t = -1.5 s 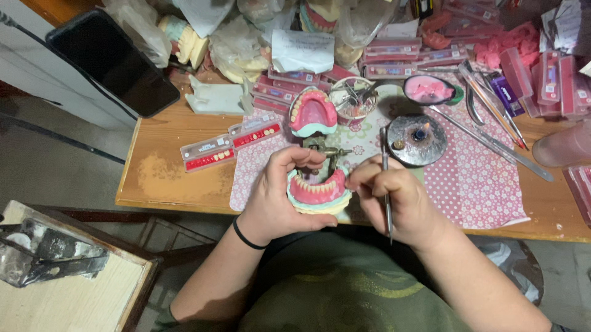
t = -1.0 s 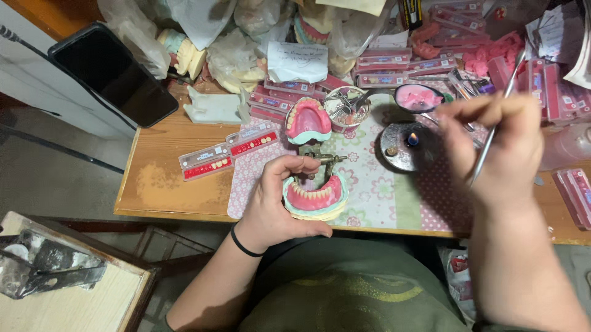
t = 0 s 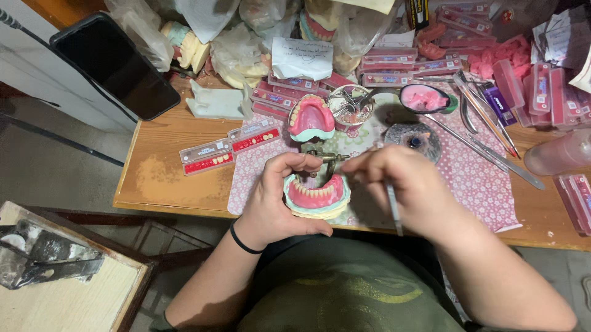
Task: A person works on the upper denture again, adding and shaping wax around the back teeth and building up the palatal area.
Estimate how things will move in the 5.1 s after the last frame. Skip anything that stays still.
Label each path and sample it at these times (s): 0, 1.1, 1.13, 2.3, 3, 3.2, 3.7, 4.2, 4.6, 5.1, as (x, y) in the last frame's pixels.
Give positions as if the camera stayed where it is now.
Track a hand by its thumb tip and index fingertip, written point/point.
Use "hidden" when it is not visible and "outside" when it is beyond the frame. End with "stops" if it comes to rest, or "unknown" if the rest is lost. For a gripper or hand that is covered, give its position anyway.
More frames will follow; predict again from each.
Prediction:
metal articulator with upper and lower wax dentures: (315, 160) (315, 159) (315, 158) (312, 163) (315, 159) (316, 157) (345, 126) (342, 129) stops
double-ended metal wax carver: (390, 189) (490, 91) (487, 89) (472, 163) (475, 164) (475, 163) (479, 160) stops
left hand: (327, 235)/(300, 160) (326, 236)/(299, 159) (327, 236)/(300, 160) (317, 153)/(290, 116) (317, 144)/(292, 107) (312, 140)/(295, 109) (345, 97)/(321, 62) (337, 103)/(315, 71) (339, 103)/(318, 71) (341, 105)/(322, 77)
right hand: (360, 177)/(379, 186) (466, 99)/(478, 94) (464, 98)/(477, 93) (454, 159)/(460, 153) (470, 156)/(463, 152) (470, 156)/(464, 151) (489, 149)/(467, 151) (486, 148)/(469, 150) (489, 148)/(469, 150) (492, 149)/(471, 151)

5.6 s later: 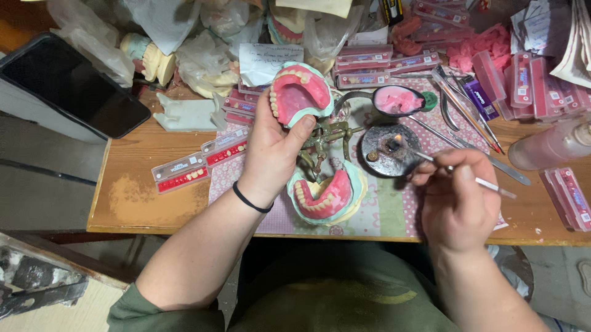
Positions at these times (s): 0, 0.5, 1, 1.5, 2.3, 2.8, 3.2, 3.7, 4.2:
metal articulator with upper and lower wax dentures: (316, 142) (313, 143) (314, 143) (315, 145) (315, 146) (313, 149) (308, 157) stops
double-ended metal wax carver: (457, 172) (392, 224) (389, 224) (393, 224) (398, 229) (471, 175) (459, 130) (451, 129) (449, 130)
left hand: (309, 117)/(288, 84) (309, 117)/(287, 86) (309, 117)/(289, 89) (310, 119)/(292, 87) (310, 120)/(290, 89) (309, 123)/(287, 88) (305, 133)/(283, 100) stops
right hand: (461, 167)/(446, 163) (399, 234)/(377, 219) (395, 234)/(376, 221) (399, 235)/(376, 223) (401, 239)/(378, 221) (464, 171)/(460, 159) (462, 124)/(453, 119) (460, 127)/(445, 117) (456, 127)/(444, 120)

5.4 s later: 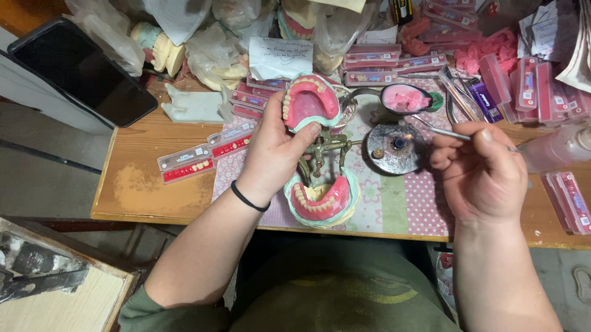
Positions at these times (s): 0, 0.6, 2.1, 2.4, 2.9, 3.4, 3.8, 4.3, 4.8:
metal articulator with upper and lower wax dentures: (319, 149) (318, 148) (308, 158) (302, 157) (298, 156) (298, 155) (297, 154) (293, 159) (293, 159)
double-ended metal wax carver: (462, 137) (466, 154) (482, 138) (484, 145) (457, 170) (457, 171) (455, 172) (445, 168) (423, 157)
left hand: (318, 127)/(297, 93) (317, 123)/(294, 89) (305, 134)/(290, 104) (298, 134)/(284, 106) (299, 135)/(281, 102) (300, 138)/(284, 100) (296, 141)/(277, 93) (149, 139)/(153, 133) (193, 169)/(187, 170)
right hand: (478, 133)/(458, 130) (483, 155)/(467, 149) (490, 138)/(484, 130) (491, 197)/(481, 131) (455, 175)/(449, 166) (478, 171)/(467, 167) (482, 167)/(463, 171) (448, 172)/(455, 166) (434, 176)/(423, 166)

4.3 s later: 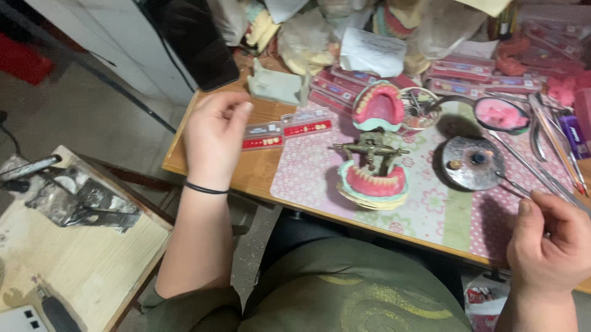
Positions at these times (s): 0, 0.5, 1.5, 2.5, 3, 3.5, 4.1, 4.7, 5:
double-ended metal wax carver: (528, 196) (510, 179) (514, 187) (534, 198) stops
small artificial tooth: hidden hidden hidden (413, 147) (402, 178) (399, 180) stops
left hand: (244, 106)/(248, 101) (269, 143)/(262, 143) (263, 137)/(263, 138) (410, 157)/(410, 154) (366, 167)/(372, 147) (369, 170)/(377, 148) (378, 224)/(381, 149) stops
right hand: (531, 200)/(540, 196) (518, 201)/(505, 188) (519, 197)/(506, 196) (421, 161)/(420, 154) (406, 179)/(401, 171) (404, 180)/(396, 171) (406, 176)/(398, 171) (404, 177)/(393, 176) (403, 176)/(395, 175)

